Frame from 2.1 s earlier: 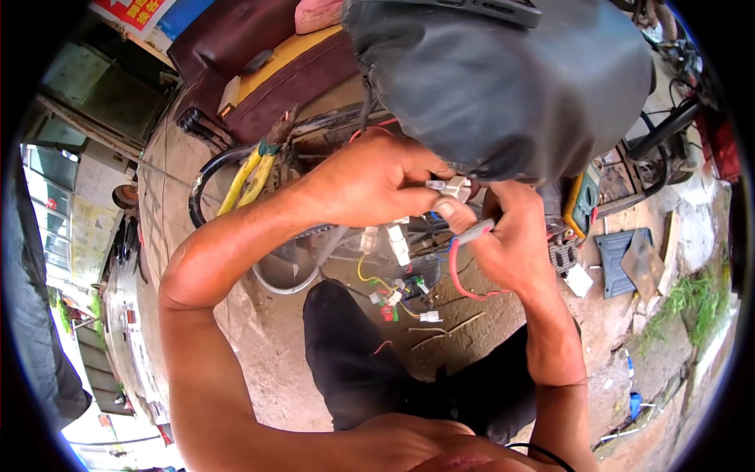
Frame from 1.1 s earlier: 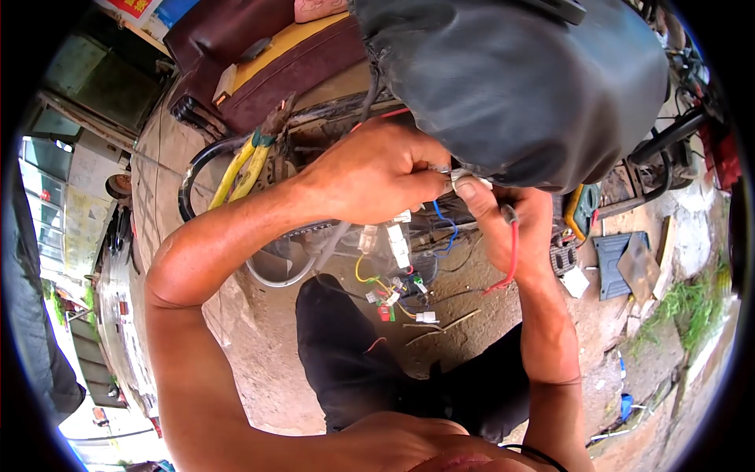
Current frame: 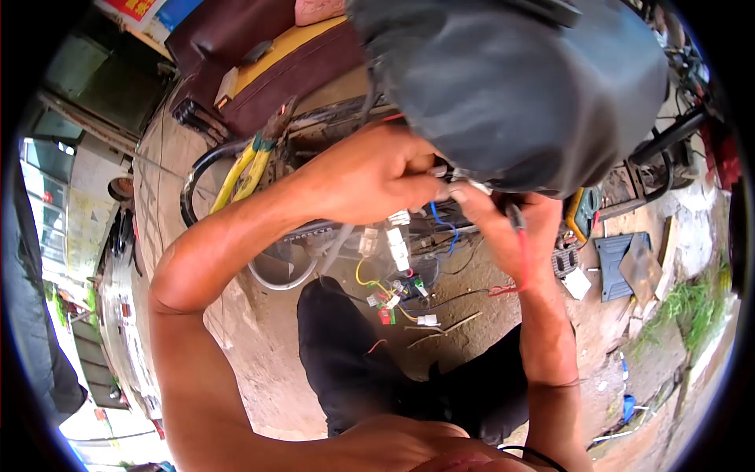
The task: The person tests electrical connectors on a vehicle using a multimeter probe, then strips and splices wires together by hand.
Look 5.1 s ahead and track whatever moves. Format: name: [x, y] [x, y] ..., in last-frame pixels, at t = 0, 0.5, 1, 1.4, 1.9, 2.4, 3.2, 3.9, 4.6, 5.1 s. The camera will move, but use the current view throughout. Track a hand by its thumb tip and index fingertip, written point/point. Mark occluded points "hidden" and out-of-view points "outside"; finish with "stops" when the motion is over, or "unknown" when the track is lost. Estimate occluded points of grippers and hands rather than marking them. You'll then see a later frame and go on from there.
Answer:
gray multimeter probe with red tip and lead: [514, 217] [534, 266] [563, 265] [546, 259] [533, 260] [524, 261] [515, 249] [484, 235] [505, 232] [530, 228]
white plastic connector housing: [472, 184] [452, 196] [449, 191] [451, 193] [446, 194] [447, 197] [463, 197] [469, 196] [472, 190] [473, 191]
left hand: [436, 186]/[414, 188] [443, 199]/[449, 184] [435, 201]/[451, 186] [440, 205]/[455, 182] [434, 205]/[452, 186] [436, 202]/[457, 186] [444, 205]/[454, 178] [437, 195]/[437, 185] [438, 188]/[440, 180] [438, 185]/[437, 182]
right hand: [458, 190]/[466, 171] [489, 225]/[487, 197] [521, 231]/[527, 216] [506, 233]/[514, 214] [498, 229]/[511, 209] [490, 228]/[502, 210] [475, 215]/[486, 189] [462, 206]/[481, 208] [461, 195]/[467, 189] [470, 200]/[472, 178]

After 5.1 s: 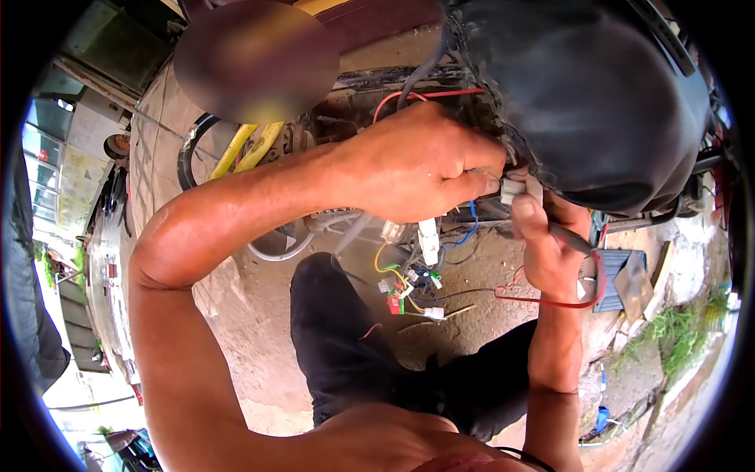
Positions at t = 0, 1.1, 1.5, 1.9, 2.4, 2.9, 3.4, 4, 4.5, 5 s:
gray multimeter probe with red tip and lead: [569, 238] [609, 302] [594, 284] [584, 280] [585, 274] [588, 263] [585, 268] [584, 269] [589, 266] [586, 263]
white plastic connector housing: [519, 190] [497, 192] [503, 191] [501, 193] [499, 194] [501, 192] [488, 193] [476, 185] [494, 187] [484, 189]
left hand: [486, 178]/[482, 174] [484, 191]/[510, 175] [494, 195]/[524, 179] [493, 196]/[521, 177] [489, 196]/[516, 178] [495, 202]/[521, 181] [482, 208]/[498, 190] [467, 196]/[472, 178] [483, 202]/[511, 179] [476, 202]/[485, 185]
right hand: [514, 199]/[515, 176] [596, 258]/[575, 197] [560, 258]/[578, 242] [560, 250]/[576, 228] [560, 246]/[568, 226] [556, 233]/[562, 217] [553, 235]/[563, 218] [560, 237]/[568, 223] stops

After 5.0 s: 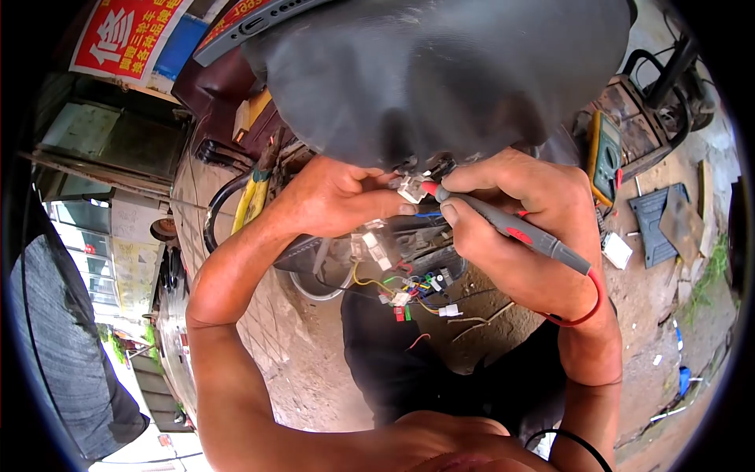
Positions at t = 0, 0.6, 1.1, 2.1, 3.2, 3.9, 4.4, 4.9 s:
gray multimeter probe with red tip and lead: [507, 225] [505, 226] [503, 223] [473, 217] [465, 207] [538, 189] [522, 237] [484, 270]
white plastic connector housing: [413, 189] [416, 188] [420, 192] [426, 187] [441, 179] [479, 178] [496, 227] hidden
left hand: [407, 203]/[414, 185] [409, 204]/[414, 186] [409, 210]/[419, 181] [406, 205]/[420, 171] [401, 183]/[400, 175] [401, 177]/[405, 170] [377, 162]/[382, 145] [351, 164]/[357, 145]
right hand: [462, 209]/[457, 192] [454, 205]/[455, 187] [450, 208]/[448, 188] [441, 208]/[453, 179] [429, 190]/[446, 168] [464, 185]/[468, 165] [489, 245]/[483, 227] [488, 280]/[489, 267]

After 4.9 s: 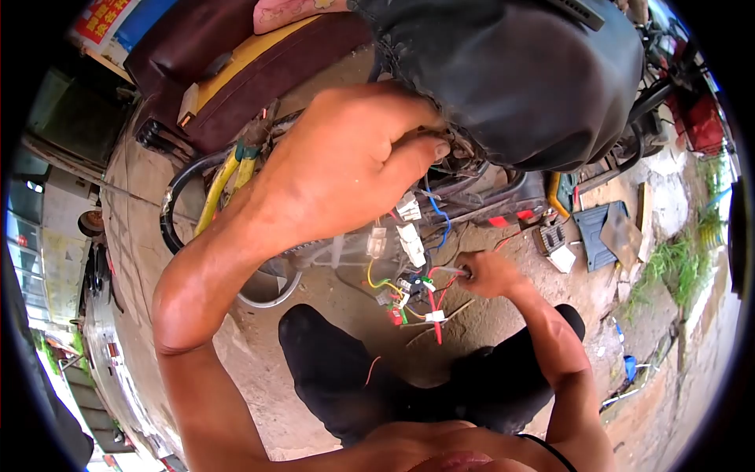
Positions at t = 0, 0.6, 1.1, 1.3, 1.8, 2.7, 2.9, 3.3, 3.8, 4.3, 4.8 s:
gray multimeter probe with red tip and lead: [457, 273] [452, 296] [453, 299] [456, 295] [482, 280] [497, 341] [480, 343] [520, 340] [570, 348] [537, 343] [497, 347]
white plastic connector housing: hidden hidden hidden hidden hidden [481, 360] [465, 366] [501, 364] hidden hidden hidden
gray multimeter probe with black lead: hidden hidden [401, 368] [394, 362] [389, 353] [458, 368] [451, 365] [512, 357] [547, 362] [521, 357] [491, 369]
left hand: [430, 148]/[431, 131] [418, 204]/[436, 183] [415, 334]/[418, 327] [409, 329]/[411, 324] [401, 331]/[404, 326] [458, 328]/[467, 328] [453, 328]/[461, 328] [445, 322]/[456, 298] [432, 322]/[460, 314] [439, 303]/[446, 285] [439, 306]/[446, 292]
right hand: [462, 281]/[461, 270] [460, 308]/[456, 298] [473, 309]/[470, 309] [475, 308]/[470, 306] [489, 292]/[492, 292] [490, 353]/[482, 352] [464, 356]/[464, 356] [509, 348]/[504, 349] [559, 357]/[553, 360] [522, 353]/[517, 352] [485, 360]/[479, 360]

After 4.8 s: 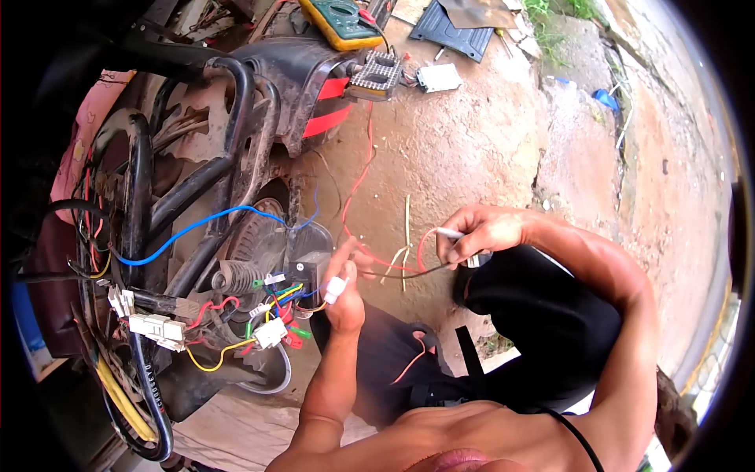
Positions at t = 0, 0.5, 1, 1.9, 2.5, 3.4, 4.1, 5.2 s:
gray multimeter probe with red tip and lead: [452, 234] [383, 232] [466, 155] [472, 204] [381, 297] hidden hidden hidden
gray multimeter probe with black lead: [472, 260] [467, 205] [457, 147] [480, 214] [389, 303] hidden hidden hidden
short orange wire: [94, 236] [94, 236] [94, 236] [94, 236] [94, 236] [94, 236] [94, 236] [100, 258]
left hand: [350, 263]/[349, 238] [364, 292]/[390, 274] [345, 285]/[365, 255] [374, 286]/[323, 249] [343, 464]/[340, 445] [177, 443]/[137, 431] [158, 410]/[126, 390] [106, 354]/[98, 313]
right hand: [453, 262]/[448, 266] [374, 247]/[383, 262] [456, 118]/[455, 134] [456, 199]/[464, 195] [285, 236]/[280, 208] [82, 277]/[78, 257] [86, 281]/[90, 280] [83, 228]/[94, 229]

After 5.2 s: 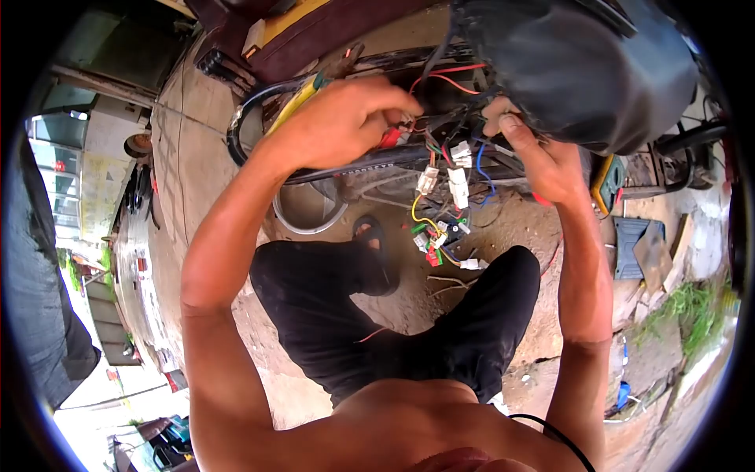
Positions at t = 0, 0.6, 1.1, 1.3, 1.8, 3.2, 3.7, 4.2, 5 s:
short orange wire: [422, 79] [302, 169] [248, 193] [256, 198] [391, 241] [402, 215] [382, 218] stops
left hand: [377, 120]/[412, 109] [236, 153]/[248, 128] [148, 191]/[151, 184] [165, 172]/[168, 164] [369, 171]/[390, 176] [437, 103]/[472, 91] [456, 176]/[475, 143] [457, 175]/[468, 167] [456, 148]/[464, 162]
right hand: [504, 120]/[489, 113] [500, 122]/[491, 117] [502, 117]/[487, 114] [502, 118]/[489, 113] [490, 131]/[493, 123] [503, 186]/[518, 138] [463, 179]/[472, 172] [499, 157]/[495, 202] [488, 164]/[501, 162]

